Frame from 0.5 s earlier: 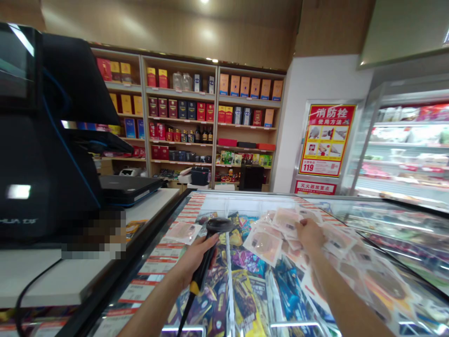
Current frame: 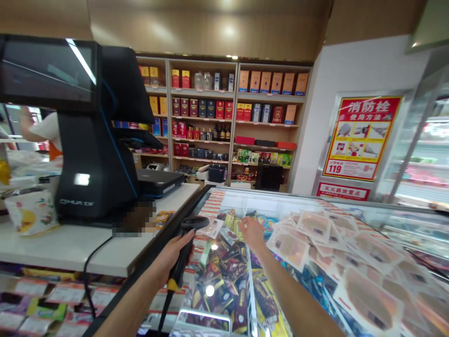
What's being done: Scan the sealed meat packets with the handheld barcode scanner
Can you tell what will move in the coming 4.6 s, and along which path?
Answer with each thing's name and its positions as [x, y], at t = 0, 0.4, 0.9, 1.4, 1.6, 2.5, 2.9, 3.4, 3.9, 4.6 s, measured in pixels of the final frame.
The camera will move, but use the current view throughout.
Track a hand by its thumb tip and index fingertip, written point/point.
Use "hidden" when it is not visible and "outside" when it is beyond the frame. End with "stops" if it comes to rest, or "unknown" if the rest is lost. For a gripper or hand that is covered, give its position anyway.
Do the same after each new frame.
black and yellow barcode scanner: [184, 246] [166, 252] [196, 244] [249, 244] [254, 240] [303, 234] [313, 236] [295, 252] [298, 252] [330, 238]
sealed meat packet: [212, 227] [204, 225] [243, 212] [274, 211] [284, 214] [288, 227] [290, 233] [250, 218] [235, 213] [210, 220]
left hand: [195, 232]/[193, 246] [177, 236]/[176, 251] [204, 231]/[204, 246] [257, 232]/[255, 244] [263, 229]/[261, 240] [297, 242]/[294, 229] [285, 266]/[279, 245] [239, 220]/[240, 219] [225, 216]/[227, 215] [243, 221]/[232, 210]
right hand: [241, 222]/[242, 222] [207, 229]/[214, 219] [253, 213]/[248, 213] [280, 216]/[274, 213] [291, 216]/[283, 217] [307, 224]/[298, 223] [316, 223]/[304, 223] [294, 238]/[284, 242] [296, 238]/[288, 246] [326, 225]/[319, 227]

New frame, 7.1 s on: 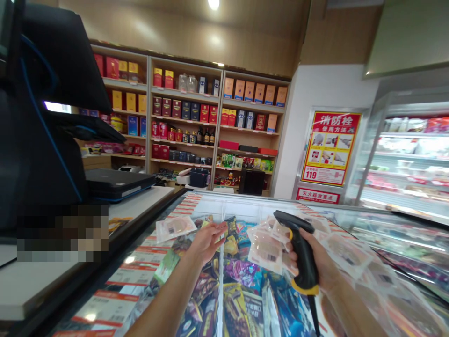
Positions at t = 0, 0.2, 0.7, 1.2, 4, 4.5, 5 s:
black and yellow barcode scanner: [300, 246] [303, 246] [314, 251] [320, 257] hidden [293, 261] [259, 248]
sealed meat packet: [267, 251] [267, 251] [267, 251] [267, 251] [249, 251] [229, 240] [211, 228]
left hand: [221, 230]/[215, 228] [217, 225]/[211, 224] [219, 227]/[213, 225] [229, 230]/[224, 228] [239, 250]/[234, 242] unknown
right hand: [298, 232]/[290, 235] [298, 232]/[291, 237] [308, 234]/[304, 247] [311, 237]/[306, 248] unknown

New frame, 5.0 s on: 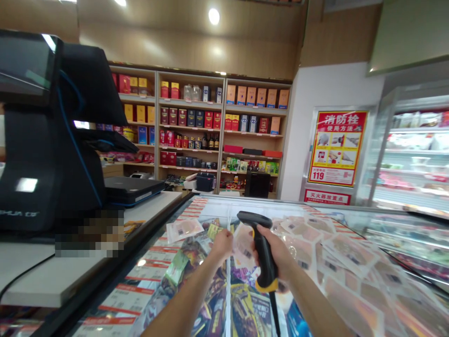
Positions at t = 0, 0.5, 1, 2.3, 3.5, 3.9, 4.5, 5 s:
black and yellow barcode scanner: [262, 246] [257, 260] [260, 256] [283, 251] [274, 259] [274, 258] [283, 251] [310, 248]
sealed meat packet: [217, 230] [200, 220] [192, 224] [188, 228] [188, 228] [188, 228] hidden hidden
sealed meat packet: hidden hidden hidden [244, 247] [225, 231] [222, 230] [193, 229] [189, 230]
right hand: [260, 225]/[254, 235] [252, 238]/[248, 253] [255, 236]/[250, 247] [278, 231]/[274, 241] [267, 237]/[262, 250] [269, 236]/[263, 247] [278, 230]/[273, 241] [302, 230]/[301, 238]

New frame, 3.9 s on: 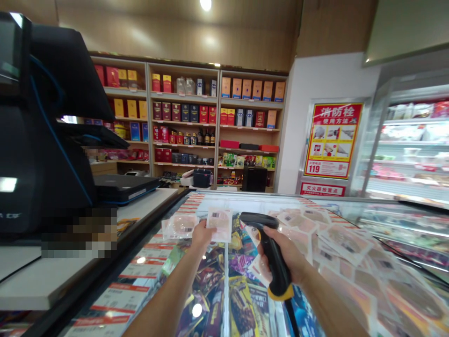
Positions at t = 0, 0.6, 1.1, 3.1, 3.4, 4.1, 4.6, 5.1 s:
black and yellow barcode scanner: [271, 250] [279, 243] [306, 239] [306, 246] [325, 241] [317, 244] [295, 255] [297, 253]
sealed meat packet: [219, 225] [189, 225] [185, 225] hidden hidden hidden hidden hidden
sealed meat packet: hidden [260, 233] [260, 233] [188, 227] stops
sealed meat packet: hidden hidden hidden [261, 233] [261, 233] [248, 228] [240, 224] [220, 225]
left hand: [215, 230]/[215, 225] [184, 227]/[180, 225] [251, 251]/[244, 233] [215, 225]/[212, 216] [252, 236]/[245, 228] unknown
right hand: [265, 229]/[259, 240] [274, 223]/[269, 234] [298, 222]/[297, 229] [298, 228]/[294, 235] [316, 224]/[313, 230] [307, 225]/[303, 235] [286, 234]/[283, 250] [289, 234]/[286, 246]

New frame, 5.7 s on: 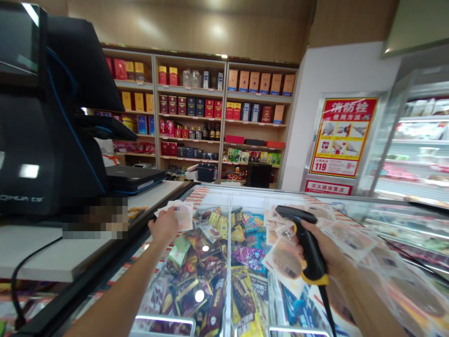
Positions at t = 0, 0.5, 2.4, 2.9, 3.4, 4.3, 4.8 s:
black and yellow barcode scanner: [307, 241] [323, 243] [306, 249] [328, 243] [351, 250] [304, 256] [290, 249]
sealed meat packet: [286, 262] [290, 262] hidden [190, 219] stops
sealed meat packet: hidden [294, 239] [294, 239] [294, 239] [297, 239] [248, 218] [218, 217]
left hand: [173, 218]/[176, 210] [279, 258]/[269, 236] unknown
right hand: [299, 224]/[294, 231] [317, 226]/[311, 232] [299, 231]/[294, 241] [320, 225]/[316, 232] [342, 232]/[339, 240] [297, 235]/[292, 247] [283, 230]/[279, 243]

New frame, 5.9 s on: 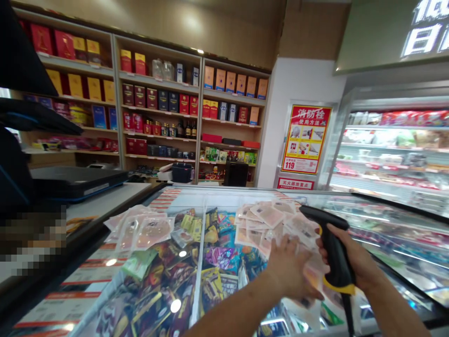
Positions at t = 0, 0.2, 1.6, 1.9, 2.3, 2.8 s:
black and yellow barcode scanner: [332, 244] [345, 243] [279, 238] [258, 246] [242, 265] [249, 257]
sealed meat packet: [309, 283] [303, 285] [234, 258] [200, 226] [183, 225] [170, 224]
left hand: [325, 300]/[310, 252] [341, 308]/[326, 266] [227, 261]/[221, 246] [192, 225]/[193, 227] [175, 221]/[176, 221] [156, 222]/[159, 221]
right hand: [325, 229]/[320, 233] [335, 229]/[329, 234] [274, 223]/[271, 230] [254, 229]/[250, 240] [235, 242]/[235, 257] [242, 238]/[239, 252]

